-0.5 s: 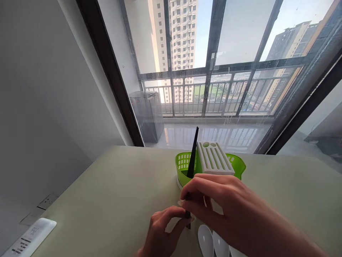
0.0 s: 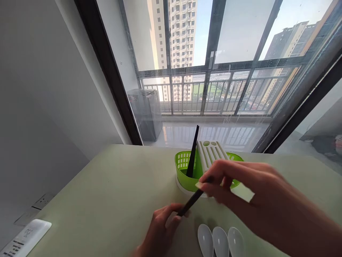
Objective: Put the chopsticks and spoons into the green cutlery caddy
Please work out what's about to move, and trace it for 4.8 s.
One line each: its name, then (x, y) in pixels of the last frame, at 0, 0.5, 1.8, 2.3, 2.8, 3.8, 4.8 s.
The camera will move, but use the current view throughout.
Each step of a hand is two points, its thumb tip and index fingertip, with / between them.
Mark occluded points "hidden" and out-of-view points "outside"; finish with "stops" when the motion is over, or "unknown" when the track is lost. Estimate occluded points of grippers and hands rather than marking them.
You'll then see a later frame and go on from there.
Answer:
pair of black chopsticks: (194, 198) (206, 147) (190, 149) (190, 149) hidden hidden hidden
left hand: (180, 213)/(188, 214) (175, 200)/(183, 215) (186, 215)/(189, 220) (187, 216)/(188, 221) (189, 213)/(190, 218) (189, 213)/(190, 219) (204, 233)/(203, 225)
right hand: (205, 182)/(208, 188) (207, 133)/(214, 139) (186, 166)/(183, 157) (236, 224)/(233, 211) (229, 200)/(225, 200) (236, 199)/(230, 204) (238, 202)/(231, 206)

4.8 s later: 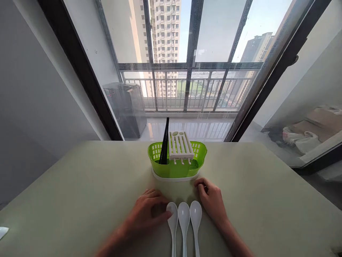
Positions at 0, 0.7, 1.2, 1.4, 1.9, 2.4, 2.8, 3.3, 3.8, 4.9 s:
white soup spoon: (173, 224) (170, 225) (158, 215) (135, 186) (143, 148) (149, 147) (154, 146) (163, 157) (160, 164) (160, 163)
left hand: (171, 213)/(171, 207) (168, 206)/(167, 212) (153, 193)/(153, 198) (129, 160)/(129, 167) (126, 135)/(125, 130) unknown
right hand: (200, 185)/(195, 189) (183, 197)/(175, 205) (148, 204)/(144, 206) (152, 201)/(150, 204) (166, 199)/(163, 202) (170, 201)/(166, 201) (172, 200)/(165, 197) (175, 204)/(169, 201) (176, 201)/(175, 201) (189, 208)/(187, 207)

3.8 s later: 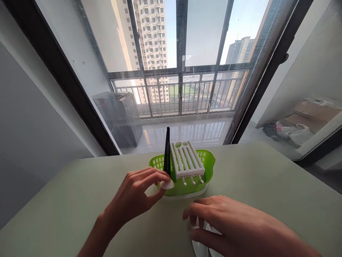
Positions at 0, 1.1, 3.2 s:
white soup spoon: (199, 248) (199, 248) (153, 167)
left hand: (165, 187)/(171, 184) (177, 218)/(172, 229) (150, 171)/(153, 167)
right hand: (194, 236)/(193, 234) (207, 234)/(205, 235) (190, 236)/(188, 246)

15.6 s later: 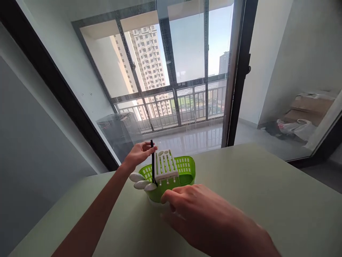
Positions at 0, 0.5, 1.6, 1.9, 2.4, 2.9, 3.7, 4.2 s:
bunch of black chopsticks: (153, 163) (149, 163) (151, 164) (151, 165) (158, 160) (194, 142) (203, 140) (203, 140)
white soup spoon: (151, 187) (151, 187) (151, 187) (151, 187) (160, 182) (205, 160) (216, 160) (216, 160)
white soup spoon: (142, 184) (142, 184) (142, 184) (142, 184) (151, 181) (195, 159) (205, 159) (205, 159)
white soup spoon: (137, 177) (137, 177) (137, 177) (137, 177) (145, 174) (189, 155) (198, 154) (198, 154)
green cutlery caddy: (167, 178) (167, 178) (167, 178) (167, 178) (173, 176) (209, 160) (218, 159) (218, 159)
left hand: (160, 148)/(156, 146) (153, 146)/(151, 147) (159, 149)/(157, 148) (133, 140)/(142, 141) (105, 156)/(121, 158) (123, 178)/(130, 182) (144, 195)/(146, 197) (149, 199)/(151, 202)

